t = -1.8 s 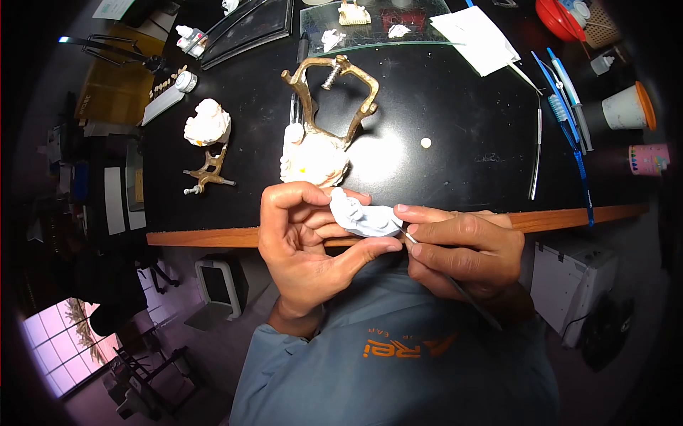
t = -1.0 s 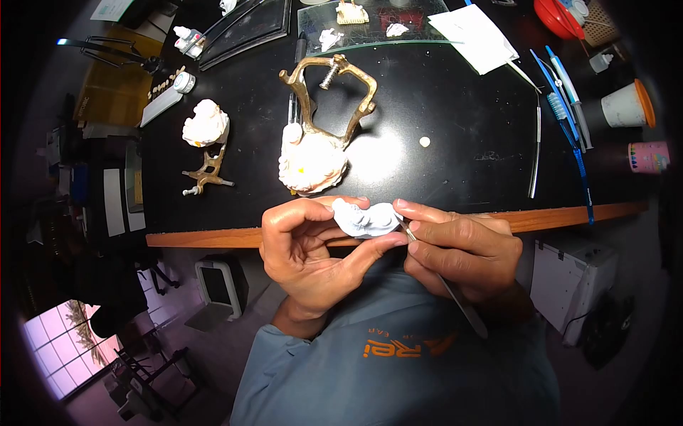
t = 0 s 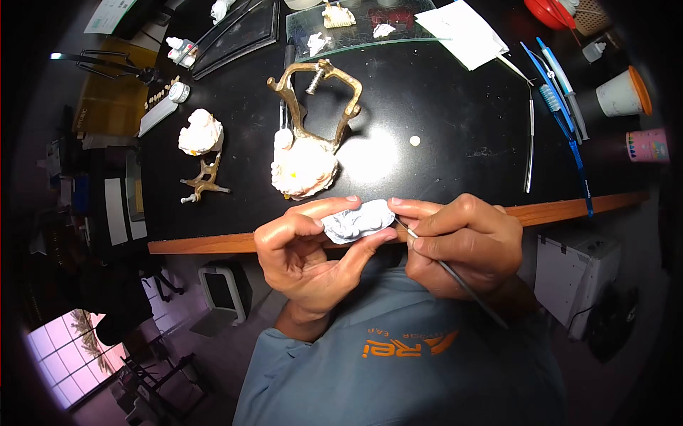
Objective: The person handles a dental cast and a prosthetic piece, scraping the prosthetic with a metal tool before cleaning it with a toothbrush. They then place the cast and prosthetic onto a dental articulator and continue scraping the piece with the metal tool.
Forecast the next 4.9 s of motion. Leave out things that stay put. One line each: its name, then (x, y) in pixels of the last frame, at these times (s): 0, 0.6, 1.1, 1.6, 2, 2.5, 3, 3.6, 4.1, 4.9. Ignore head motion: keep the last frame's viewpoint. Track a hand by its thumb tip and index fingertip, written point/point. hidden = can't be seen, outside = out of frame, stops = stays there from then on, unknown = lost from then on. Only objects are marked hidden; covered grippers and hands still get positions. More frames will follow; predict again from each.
metal scalpel: (448, 269) (455, 262) (460, 262) (450, 269) (450, 271) (449, 273) (451, 273) (452, 273) (455, 269) (454, 267)
left hand: (393, 238)/(308, 220) (400, 234)/(310, 231) (398, 236)/(315, 242) (398, 231)/(322, 250) (402, 231)/(326, 247) (400, 233)/(328, 249) (401, 241)/(325, 246) (399, 244)/(317, 239) (390, 245)/(309, 221) (397, 243)/(315, 242)
right hand: (404, 232)/(417, 242) (412, 228)/(420, 239) (410, 227)/(421, 236) (407, 228)/(415, 240) (406, 232)/(416, 244) (404, 233)/(419, 245) (406, 242)/(421, 249) (408, 246)/(421, 252) (411, 243)/(422, 251) (407, 238)/(415, 247)

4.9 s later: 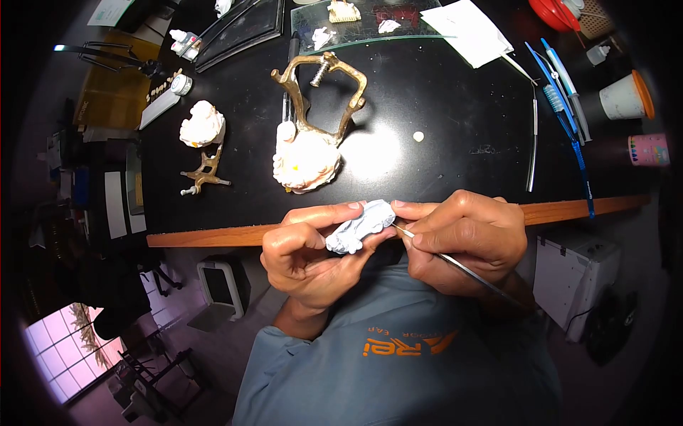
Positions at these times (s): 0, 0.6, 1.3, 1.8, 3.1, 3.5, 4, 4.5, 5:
pale blue dental cast: (361, 226) (363, 222) (382, 222) (384, 224) (371, 231) (370, 232) (371, 232) (369, 231) (377, 225)
left hand: (399, 239)/(316, 236) (393, 231)/(343, 197) (404, 230)/(374, 226) (401, 233)/(376, 228) (401, 249)/(354, 224) (402, 249)/(355, 224) (403, 248)/(356, 223) (401, 250)/(352, 226) (396, 240)/(368, 228)
right hand: (409, 233)/(418, 243) (411, 229)/(420, 234) (415, 221)/(427, 225) (412, 223)/(425, 226) (412, 238)/(424, 233) (411, 237)/(422, 231) (413, 237)/(422, 232) (405, 240)/(419, 239) (412, 234)/(426, 236)

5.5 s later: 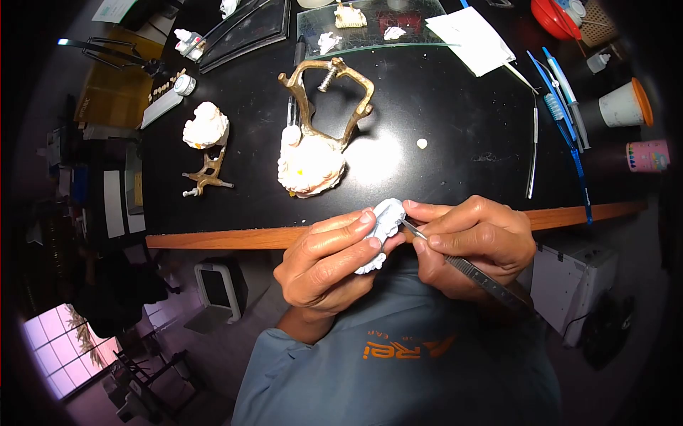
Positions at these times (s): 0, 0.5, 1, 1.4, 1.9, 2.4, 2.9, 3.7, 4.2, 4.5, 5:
pale blue dental cast: (381, 231) (382, 232) (375, 224) (371, 219) (366, 213) (367, 223) (464, 299) (499, 256) (495, 251) (495, 248) (491, 242)
metal scalpel: (462, 265) (459, 266) (470, 253) (488, 229) (482, 173) (467, 172) stops
blue toothbrush: (572, 149) (572, 149) (572, 149) (572, 149) (572, 149) (571, 144) (572, 240) (513, 261) (513, 263) (510, 263) (512, 253)
left hand: (379, 246)/(376, 236) (384, 246)/(375, 239) (397, 236)/(365, 220) (392, 227)/(362, 206) (387, 225)/(345, 182) (387, 236)/(348, 195) (463, 314)/(472, 279) (497, 269)/(501, 255) (493, 262)/(502, 242) (494, 259)/(502, 235) (491, 252)/(492, 232)
right hand: (414, 240)/(429, 243) (411, 240)/(427, 245) (430, 225)/(443, 227) (466, 197)/(472, 187) (489, 152)/(476, 133) (572, 159)/(580, 149) (577, 248)/(568, 237) (524, 244)/(523, 261) (522, 246)/(522, 256) (520, 247)/(520, 258) (523, 239)/(523, 252)

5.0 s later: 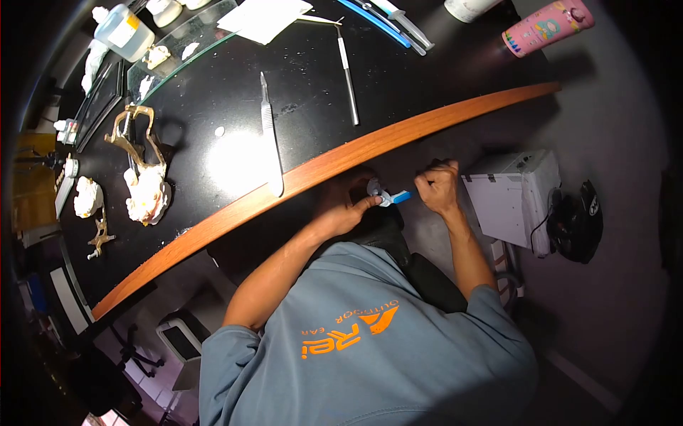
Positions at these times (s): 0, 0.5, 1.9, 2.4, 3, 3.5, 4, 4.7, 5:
pale blue dental cast: (377, 191) (375, 191) (191, 249) (167, 211) (172, 212) (178, 212) (174, 215) stops
metal scalpel: (270, 134) (270, 134) (270, 134) (270, 134) (270, 134) (272, 135) (301, 90) (296, 168) (261, 186)
blue toothbrush: (411, 193) (410, 189) (425, 67) (418, 67) (408, 67) stops
left hand: (381, 201)/(375, 181) (377, 199)/(374, 180) (201, 259)/(162, 217) (168, 216)/(144, 173) (177, 216)/(151, 173) (205, 232)/(156, 172) (203, 227)/(149, 180) (204, 228)/(149, 183) (200, 223)/(146, 185)
right hand: (417, 174)/(425, 186) (421, 171)/(425, 183) (421, 59)/(422, 49) (357, 63)/(328, 61) (301, 119)/(260, 123) (268, 129)/(250, 126) (270, 119)/(267, 101) (251, 187)/(249, 170) (222, 207)/(209, 186)

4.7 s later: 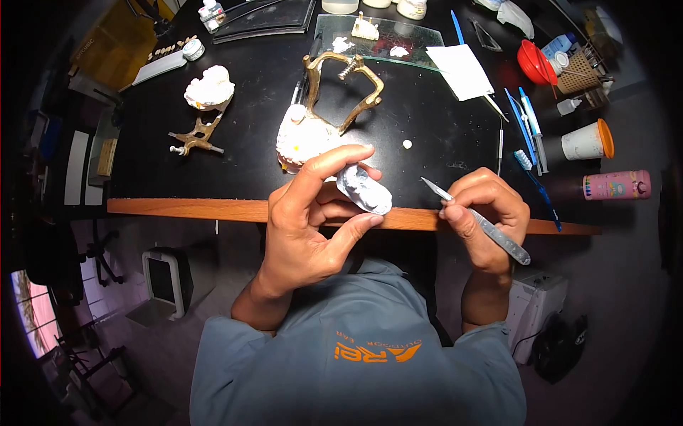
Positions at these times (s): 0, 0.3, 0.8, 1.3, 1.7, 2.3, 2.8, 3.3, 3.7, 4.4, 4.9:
pale blue dental cast: (364, 190) (362, 187) (363, 185) (374, 190) (375, 194) (375, 194) (375, 195) (373, 195) (369, 192) (372, 201) (373, 201)
metal scalpel: (476, 218) (446, 215) (449, 218) (451, 240) (453, 239) (451, 243) (453, 239) (455, 240) (453, 245) stops
left hand: (378, 216)/(367, 145) (379, 210)/(359, 143) (380, 208)/(362, 141) (379, 213)/(381, 143) (377, 217)/(385, 147) (374, 210)/(387, 152) (377, 218)/(387, 156) (375, 212)/(383, 159) (377, 213)/(371, 149) (375, 215)/(368, 176) (380, 211)/(372, 176)
right hand: (443, 212)/(449, 200) (411, 211)/(415, 190) (410, 214)/(418, 194) (407, 217)/(422, 224) (406, 221)/(416, 223) (407, 220)/(418, 226) (408, 216)/(422, 226) (407, 222)/(423, 226) stops

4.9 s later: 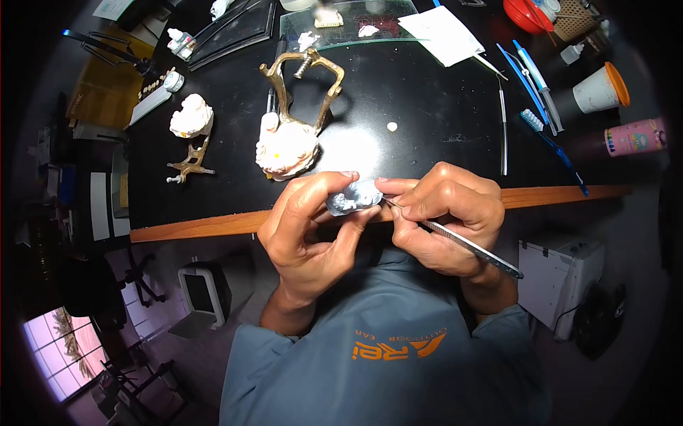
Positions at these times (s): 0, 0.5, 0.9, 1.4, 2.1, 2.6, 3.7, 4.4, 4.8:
pale blue dental cast: (354, 197) (351, 197) (346, 177) (355, 176) (362, 185) stops
left hand: (368, 205)/(344, 173) (370, 205)/(338, 169) (370, 211)/(330, 135) (371, 214)/(347, 133) (373, 218)/(371, 141) (374, 218)/(370, 141) (376, 220)/(365, 140) stops

